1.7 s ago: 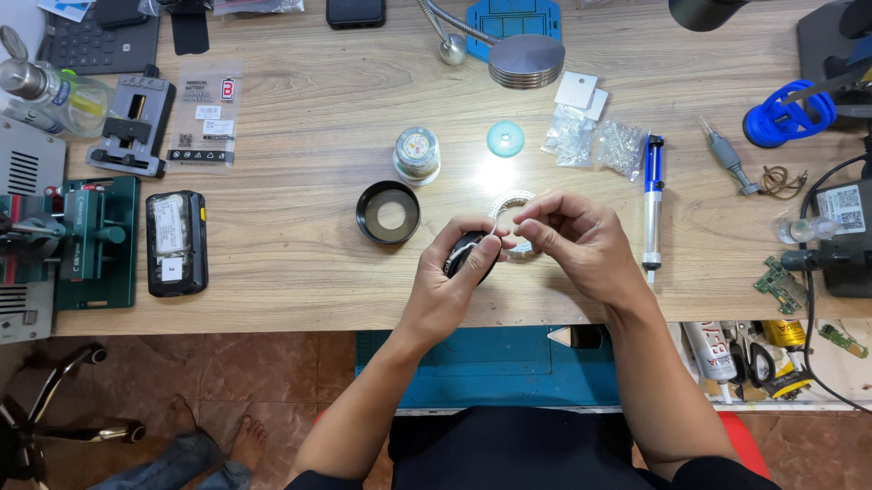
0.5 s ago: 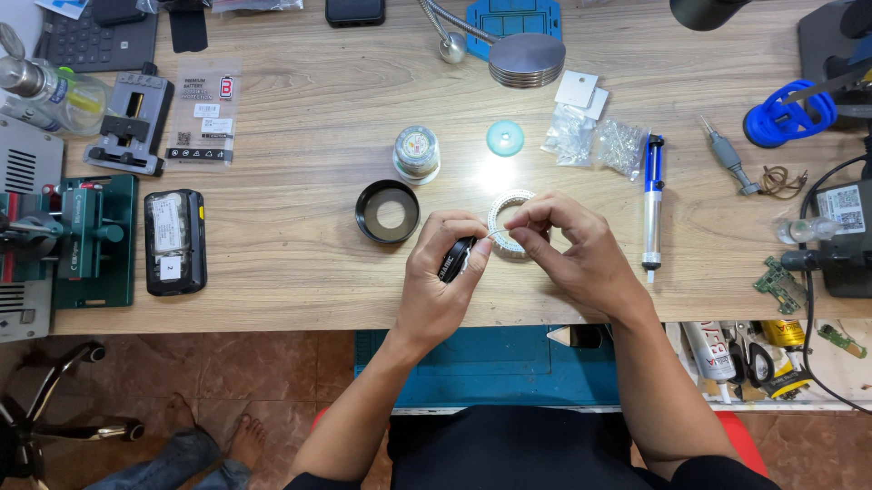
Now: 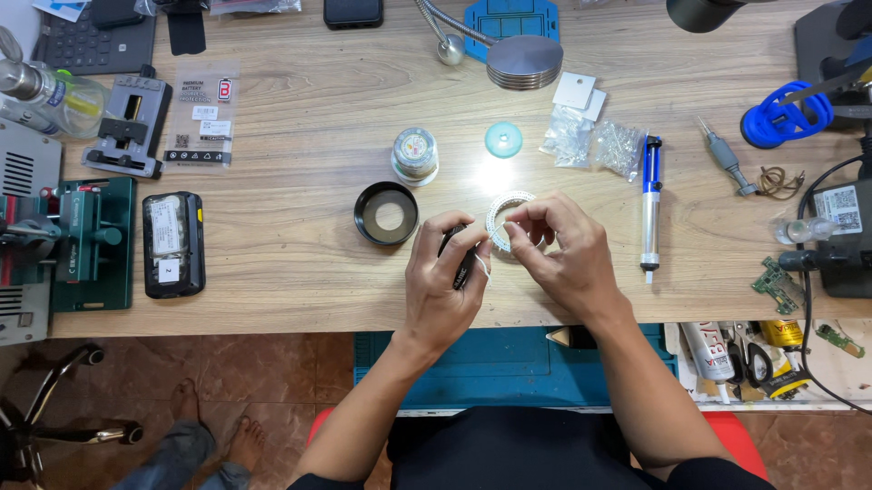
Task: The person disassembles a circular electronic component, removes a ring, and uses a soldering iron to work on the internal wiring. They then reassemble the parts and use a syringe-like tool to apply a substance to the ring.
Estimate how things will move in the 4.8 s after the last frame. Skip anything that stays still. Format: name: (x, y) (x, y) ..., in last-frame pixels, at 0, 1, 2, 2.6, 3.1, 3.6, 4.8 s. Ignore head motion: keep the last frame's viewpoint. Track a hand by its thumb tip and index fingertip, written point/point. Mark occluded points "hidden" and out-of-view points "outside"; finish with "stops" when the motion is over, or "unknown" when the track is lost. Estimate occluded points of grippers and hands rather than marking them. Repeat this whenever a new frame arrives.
black ring lamp housing with white lettering and wires: (459, 256) (457, 256) (470, 254) (493, 273) (485, 263) (492, 271) (480, 242)
left hand: (485, 241)/(488, 234) (483, 240)/(488, 234) (506, 257)/(493, 219) (494, 234)/(511, 234) (481, 222)/(493, 224) (479, 234)/(496, 228) (471, 246)/(473, 239)
right hand: (507, 226)/(511, 218) (521, 228)/(513, 223) (522, 210)/(521, 210) (505, 208)/(508, 205) (506, 232)/(506, 213) (498, 215)/(499, 213) (503, 267)/(505, 261)

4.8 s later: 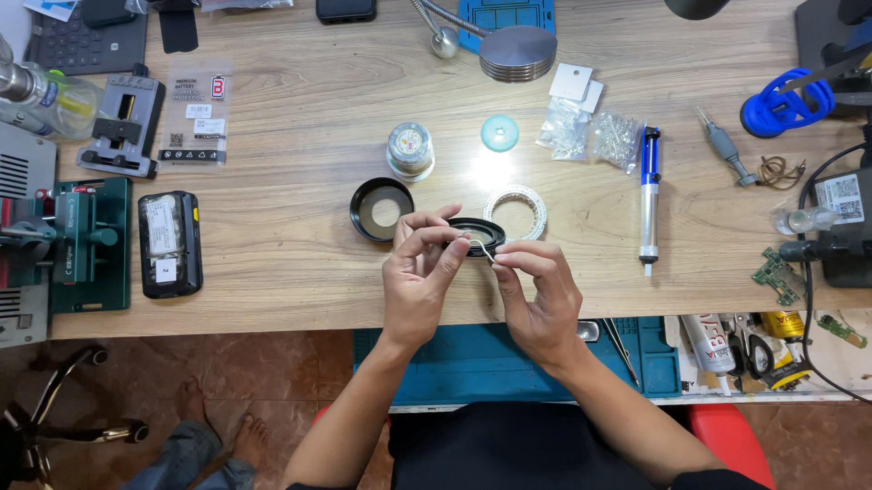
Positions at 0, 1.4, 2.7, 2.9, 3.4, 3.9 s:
black ring lamp housing with white lettering and wires: (474, 237) (488, 224) (490, 221) (494, 219) (482, 217) (455, 232)
left hand: (465, 241)/(467, 234) (481, 268)/(471, 278) (484, 274)/(475, 271) (475, 264)/(473, 255) (439, 225)/(442, 228) (421, 168)/(432, 168)
right hand: (497, 262)/(500, 256) (563, 227)/(558, 224) (567, 221)/(562, 217) (568, 219)/(564, 215) (559, 215)/(556, 214) (500, 190)/(500, 198)

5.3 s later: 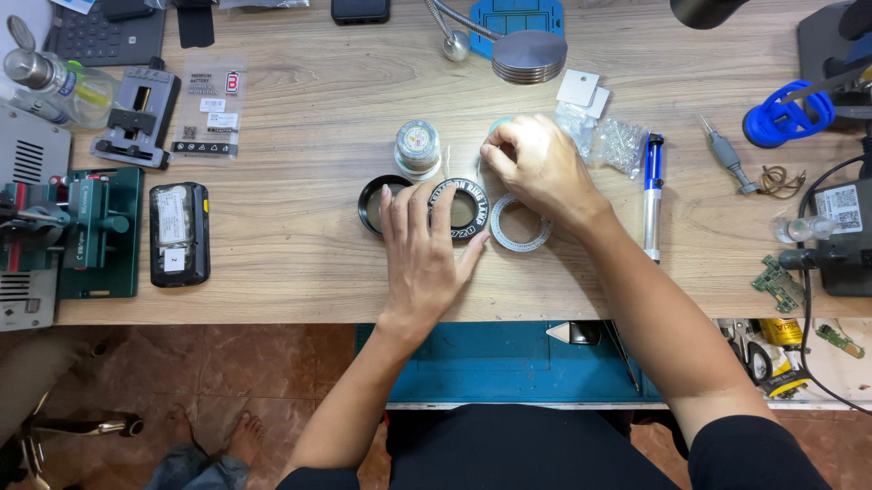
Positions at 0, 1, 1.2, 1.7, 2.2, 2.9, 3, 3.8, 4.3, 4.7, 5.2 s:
black ring lamp housing with white lettering and wires: (459, 208) (457, 210) (457, 210) (457, 210) (457, 210) (457, 210) (457, 210) (457, 210) (447, 203) (444, 203) (437, 203)
black round polarizer cover: (384, 204) (384, 204) (384, 204) (366, 197) (359, 185) (475, 125) (485, 129) (505, 126) (481, 128) (494, 134) (493, 134)
small jar stacked on a solder spool: (417, 146) (393, 126) stops
small teal disc: (501, 127) (501, 127) (501, 127) (501, 127) (501, 127) (513, 136) (525, 136) (545, 135) stops
left hand: (486, 235)/(453, 186) (417, 151)/(387, 87) (404, 166)/(354, 103) (386, 232)/(330, 155) (380, 226)/(306, 140) (486, 162)/(450, 68) (494, 166)/(461, 73) (513, 171)/(473, 72) (472, 206)/(443, 122) (468, 210)/(441, 124) (473, 191)/(451, 125)
right hand: (483, 149)/(496, 153) (485, 150)/(492, 159) (484, 149)/(495, 154) (482, 151)/(488, 155) (479, 150)/(482, 151) (507, 146)/(510, 127) (517, 150)/(527, 123) (511, 169)/(521, 92) (488, 161)/(504, 82) (511, 162)/(535, 82) (508, 162)/(512, 112)

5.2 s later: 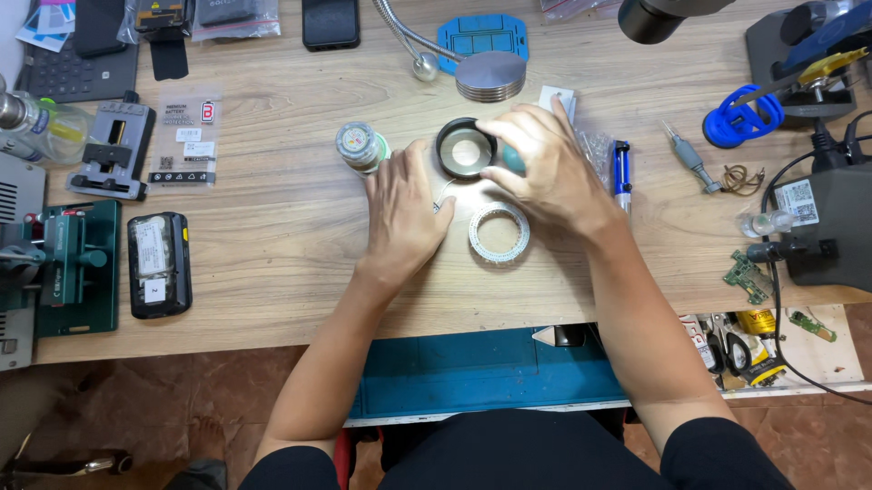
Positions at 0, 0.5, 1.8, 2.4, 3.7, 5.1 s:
white LED ring board: (499, 233) (499, 233) (510, 245) (518, 230) (510, 217) (499, 218)
left hand: (451, 204)/(425, 141) (513, 276)/(497, 191) (514, 288)/(456, 190) (524, 265)/(478, 182) (472, 214)/(476, 214) (479, 222)/(473, 200)
right hand: (482, 174)/(482, 127) (530, 186)/(521, 157) (551, 220)/(537, 212) (545, 238)/(505, 194) (482, 244)/(532, 175) (484, 244)/(511, 186)

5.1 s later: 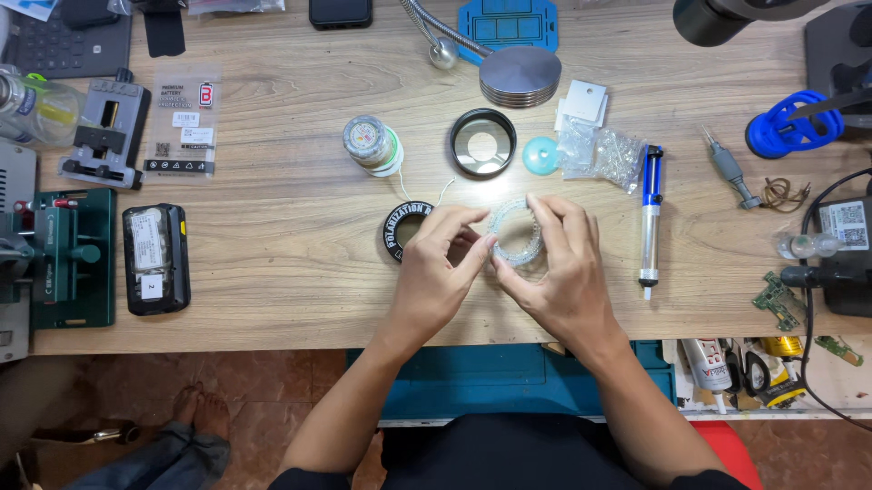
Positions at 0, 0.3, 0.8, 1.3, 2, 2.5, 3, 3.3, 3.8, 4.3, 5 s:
white LED ring board: (515, 233) (508, 238) (512, 242) (512, 242) (511, 245) (530, 248) (520, 248) (518, 251) (518, 251) (490, 233) (519, 251)
blue and silver desoldering pump: (650, 218) (650, 218) (650, 214) (567, 221) (436, 236) (418, 241) (423, 237) (421, 240) (498, 277) (474, 234) (487, 240)
small blue silicone mat: (507, 27) (507, 27) (507, 27) (507, 27) (507, 27) (507, 27) (507, 27) (507, 27) (506, 33) (561, 157) (520, 252)
left hand: (493, 236)/(487, 211) (492, 237)/(487, 208) (489, 238)/(492, 214) (501, 247)/(509, 230) (422, 221)/(430, 206) (393, 236)/(403, 209) (418, 235)/(396, 198) (418, 237)/(405, 202) (517, 306)/(487, 265) (504, 276)/(458, 204) (520, 283)/(491, 252)
right hand: (497, 257)/(529, 197) (490, 264)/(519, 207) (637, 220)/(639, 182) (558, 246)/(590, 187) (495, 271)/(526, 198) (503, 281)/(576, 207) (495, 274)/(539, 210) (543, 154)/(557, 95) (506, 44)/(515, 11) (541, 195)/(567, 112) (519, 298)/(545, 193)

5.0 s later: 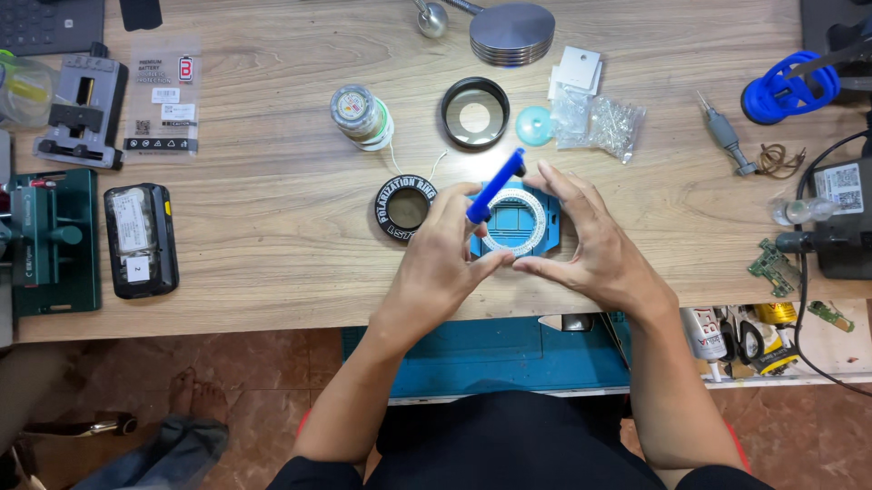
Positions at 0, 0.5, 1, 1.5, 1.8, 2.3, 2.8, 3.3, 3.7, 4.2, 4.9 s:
blue and silver desoldering pump: (481, 211) (402, 194) (394, 197) (386, 165) (402, 177) (350, 219) (381, 174) (460, 195) (434, 185) (458, 185) (478, 201)
left hand: (515, 254)/(485, 223) (424, 200)/(418, 163) (421, 206)/(406, 160) (361, 174)/(413, 147) (357, 169)/(431, 198) (240, 206)/(356, 248) (361, 173)/(405, 173) (384, 172)/(454, 221) (409, 171)/(437, 215) (422, 185)/(473, 204) (446, 185)/(484, 227)
right hand: (514, 270)/(539, 161) (500, 264)/(537, 161) (502, 262)/(539, 165) (502, 260)/(532, 165) (503, 262)/(531, 165) (504, 259)/(534, 170) (505, 258)/(535, 168) (512, 267)/(539, 186) (501, 267)/(525, 205) (581, 246)/(611, 202) outside

